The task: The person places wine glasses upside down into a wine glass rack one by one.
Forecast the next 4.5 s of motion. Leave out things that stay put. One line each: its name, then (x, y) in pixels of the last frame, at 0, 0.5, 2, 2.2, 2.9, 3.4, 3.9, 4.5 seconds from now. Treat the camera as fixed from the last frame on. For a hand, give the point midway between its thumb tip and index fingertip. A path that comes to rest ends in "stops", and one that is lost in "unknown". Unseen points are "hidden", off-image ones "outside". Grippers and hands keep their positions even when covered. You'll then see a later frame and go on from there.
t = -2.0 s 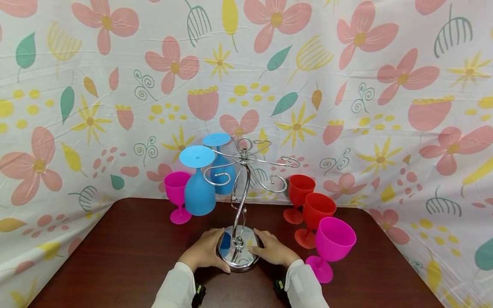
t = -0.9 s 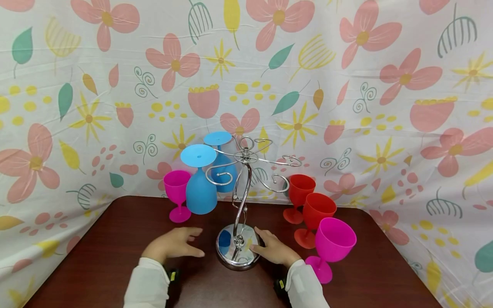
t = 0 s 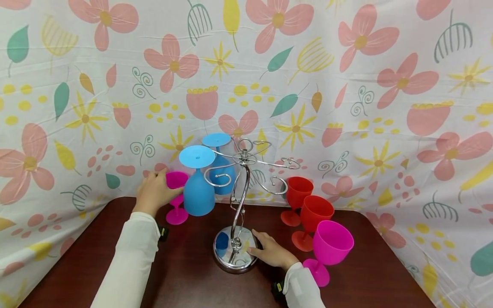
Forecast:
pink plastic wine glass: (176, 193) (177, 193) (161, 230) (165, 234) (192, 241) (196, 242) (205, 241) (211, 241)
left hand: (184, 179) (186, 180) (167, 222) (169, 228) (176, 234) (180, 236) (188, 240) (194, 239)

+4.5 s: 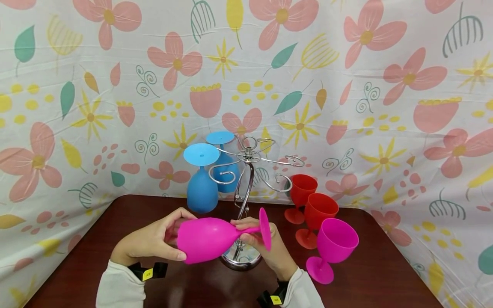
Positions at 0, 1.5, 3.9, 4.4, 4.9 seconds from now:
pink plastic wine glass: (216, 239) (250, 236) (218, 212) stops
left hand: (199, 237) (247, 220) unknown
right hand: (244, 229) (257, 221) (222, 192) (228, 194) (239, 202)

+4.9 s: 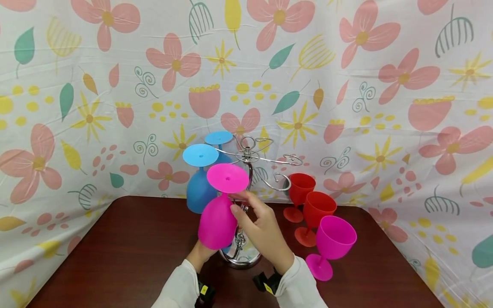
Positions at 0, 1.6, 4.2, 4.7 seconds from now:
pink plastic wine glass: (333, 244) (328, 244) (305, 245) (302, 244)
left hand: (239, 216) (244, 217) (293, 255) (288, 247)
right hand: (239, 201) (333, 219) unknown

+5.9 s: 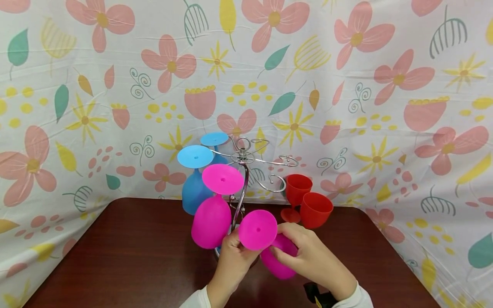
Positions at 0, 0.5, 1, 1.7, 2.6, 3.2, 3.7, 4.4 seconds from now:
pink plastic wine glass: (271, 247) (272, 247) (294, 231) (293, 223) (286, 216) (257, 213) (260, 216) (266, 212)
left hand: (274, 236) (275, 236) (279, 246) (251, 246) (242, 223) unknown
right hand: (277, 244) (276, 241) (305, 227) (305, 209) (301, 200) (268, 194) (270, 202) (280, 198)

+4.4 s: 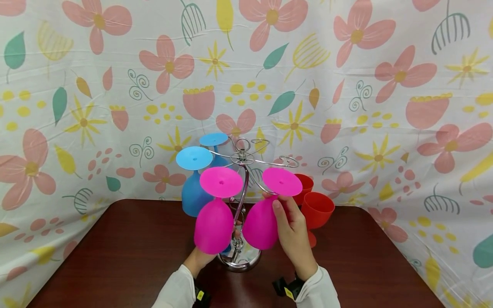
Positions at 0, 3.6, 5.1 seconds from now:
pink plastic wine glass: (266, 213) (200, 206) (200, 206)
chrome wine glass rack: (240, 203) (244, 172) (248, 171)
left hand: (242, 225) (228, 244) (240, 250)
right hand: (280, 199) (252, 240) (248, 230)

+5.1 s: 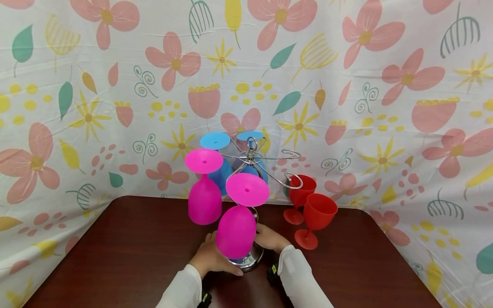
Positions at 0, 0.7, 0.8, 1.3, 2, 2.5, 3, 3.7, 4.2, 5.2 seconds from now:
chrome wine glass rack: (251, 171) (251, 170) (251, 170) (253, 200) (247, 204) stops
left hand: (242, 250) (243, 248) (242, 247) (237, 245) (226, 245) (229, 243) (242, 247) (241, 249) (239, 249) (231, 248)
right hand: (250, 230) (248, 228) (248, 228) (257, 234) (261, 244) (263, 241) (254, 232) (252, 232) (254, 233) (254, 241)

